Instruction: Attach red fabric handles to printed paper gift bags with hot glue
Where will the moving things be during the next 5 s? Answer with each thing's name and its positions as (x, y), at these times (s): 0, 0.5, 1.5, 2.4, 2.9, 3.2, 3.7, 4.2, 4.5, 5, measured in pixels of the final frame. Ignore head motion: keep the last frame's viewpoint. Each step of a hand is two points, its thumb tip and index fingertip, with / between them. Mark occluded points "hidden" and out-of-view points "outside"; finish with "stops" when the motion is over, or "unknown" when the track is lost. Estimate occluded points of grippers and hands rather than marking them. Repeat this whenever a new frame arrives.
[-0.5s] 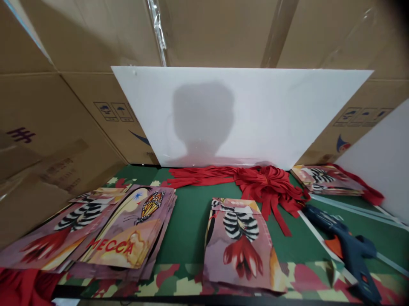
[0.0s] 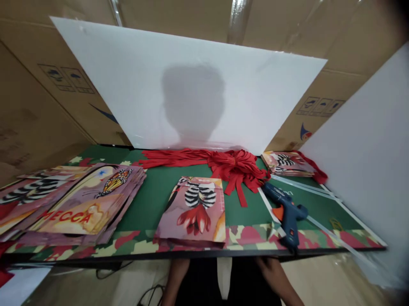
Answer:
printed paper gift bag: (195, 211) (195, 211) (195, 211) (207, 207) (203, 201) (207, 207) (206, 209) (206, 207) (202, 204) (196, 207)
right hand: (251, 249)/(252, 243) (236, 255)/(224, 265) (257, 301)/outside (206, 238)/(202, 235) (208, 235)/(200, 231) (214, 249)/(203, 239) (214, 268)/(203, 249) (221, 261)/(206, 246) (223, 243)/(216, 241) (208, 235)/(199, 221)

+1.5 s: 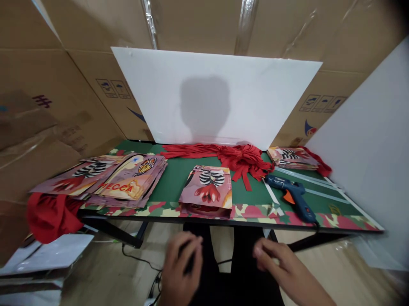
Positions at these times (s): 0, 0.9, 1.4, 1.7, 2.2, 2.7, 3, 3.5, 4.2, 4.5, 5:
printed paper gift bag: (207, 190) (217, 187) (214, 182) (217, 186) (216, 188) (216, 185) (213, 185) (208, 185) (188, 184) (187, 185) (183, 187)
left hand: (196, 246)/(204, 235) (199, 198)/(211, 189) (199, 196)/(211, 185) (201, 198)/(212, 186) (202, 198)/(212, 186) (211, 223)/(222, 210) (209, 223)/(215, 211) (213, 226)/(211, 212) (194, 229)/(196, 212) (194, 226)/(195, 209) (172, 236)/(188, 213)
right hand: (255, 251)/(260, 268) (216, 211)/(213, 209) (217, 208)/(212, 206) (223, 216)/(214, 210) (222, 231)/(214, 216) (228, 225)/(217, 213) (230, 213)/(224, 212) (218, 202)/(211, 193) (197, 194)/(190, 185) (196, 196)/(188, 185) (200, 159)/(200, 155)

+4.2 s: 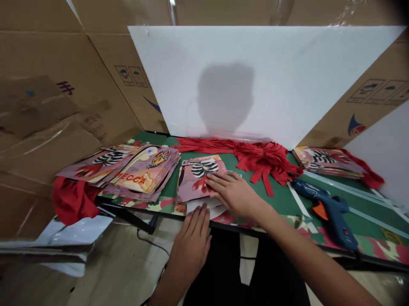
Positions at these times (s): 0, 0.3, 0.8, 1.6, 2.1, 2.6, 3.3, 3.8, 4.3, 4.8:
printed paper gift bag: (202, 182) (201, 183) (196, 183) (195, 182) (194, 183) (225, 184) (223, 203) (232, 191) (230, 191) (223, 190)
red fabric handle strip: hidden hidden hidden (221, 143) (257, 142) (262, 185) (267, 192) (263, 219) (258, 212) (260, 216)
left hand: (206, 231)/(209, 212) (206, 228)/(208, 210) (182, 235)/(200, 212) (182, 228)/(200, 211) (187, 221)/(200, 208) (209, 210)/(198, 200) (214, 211)/(196, 199) (237, 220)/(208, 197) (243, 228)/(213, 198) (243, 227)/(215, 199)
right hand: (212, 194)/(204, 182) (210, 196)/(202, 183) (215, 154)/(215, 149) (224, 141)/(227, 145) (258, 139)/(253, 138) (266, 200)/(257, 182) (277, 199)/(273, 194) (256, 208)/(247, 215) (246, 208)/(244, 217) (245, 211)/(241, 214)

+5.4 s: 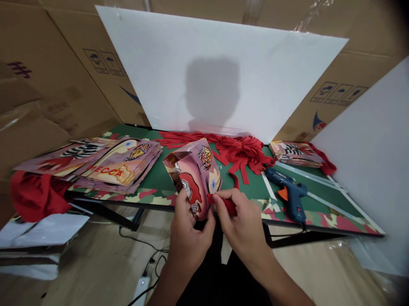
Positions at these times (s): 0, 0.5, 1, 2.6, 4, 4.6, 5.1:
printed paper gift bag: (195, 176) (196, 175) (197, 174) (200, 173) (202, 173) (201, 173) (205, 172)
left hand: (212, 208)/(191, 186) (213, 208)/(194, 186) (213, 209)/(195, 184) (215, 207)/(201, 184) (218, 211)/(202, 185) (216, 213)/(201, 183) (212, 203)/(204, 180)
right hand: (217, 197)/(213, 201) (218, 199)/(213, 200) (219, 201)/(214, 199) (223, 201)/(219, 194) (224, 202)/(219, 190) (220, 200)/(219, 200) (211, 202)/(221, 201)

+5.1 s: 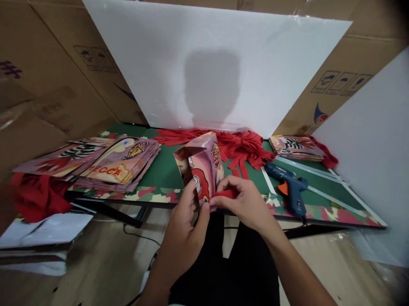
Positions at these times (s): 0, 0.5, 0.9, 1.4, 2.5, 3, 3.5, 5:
printed paper gift bag: (201, 168) (198, 173) (196, 175) (195, 181) (190, 167) (189, 169) (196, 174) (194, 174)
red fabric handle strip: (226, 194) (230, 193) (230, 191) (234, 192) (252, 198) (274, 202) (215, 206) (217, 211)
left hand: (209, 200)/(200, 176) (207, 193)/(206, 179) (182, 251)/(193, 175) (191, 187)/(196, 176) (183, 187)/(173, 165) (185, 191)/(168, 162) (196, 189)/(178, 169) (202, 203)/(196, 181)
right hand: (208, 199)/(219, 198) (217, 191)/(214, 191) (217, 190)/(213, 189) (219, 192)/(215, 193) (269, 194)/(273, 205) unknown

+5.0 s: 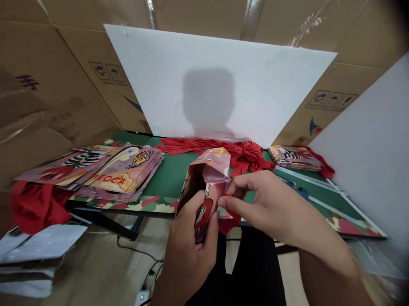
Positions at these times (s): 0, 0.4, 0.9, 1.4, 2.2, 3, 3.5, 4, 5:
printed paper gift bag: (206, 184) (207, 179) (195, 168) stops
red fabric handle strip: (229, 221) (221, 213) (210, 218) (202, 215) (204, 223) (201, 221) (203, 224) (205, 223) (208, 218)
left hand: (212, 213)/(208, 191) (209, 208)/(219, 190) (198, 186)/(215, 177) (190, 195)/(204, 186) (192, 211)/(199, 206) (185, 186)/(176, 168) (190, 188)/(186, 172) stops
right hand: (217, 201)/(228, 213) (213, 203)/(240, 186) (224, 183)/(227, 177) (210, 194)/(205, 182) (216, 194)/(204, 185) (210, 191)/(203, 184) (213, 193)/(204, 184) (213, 200)/(209, 195) (285, 202)/(297, 222)

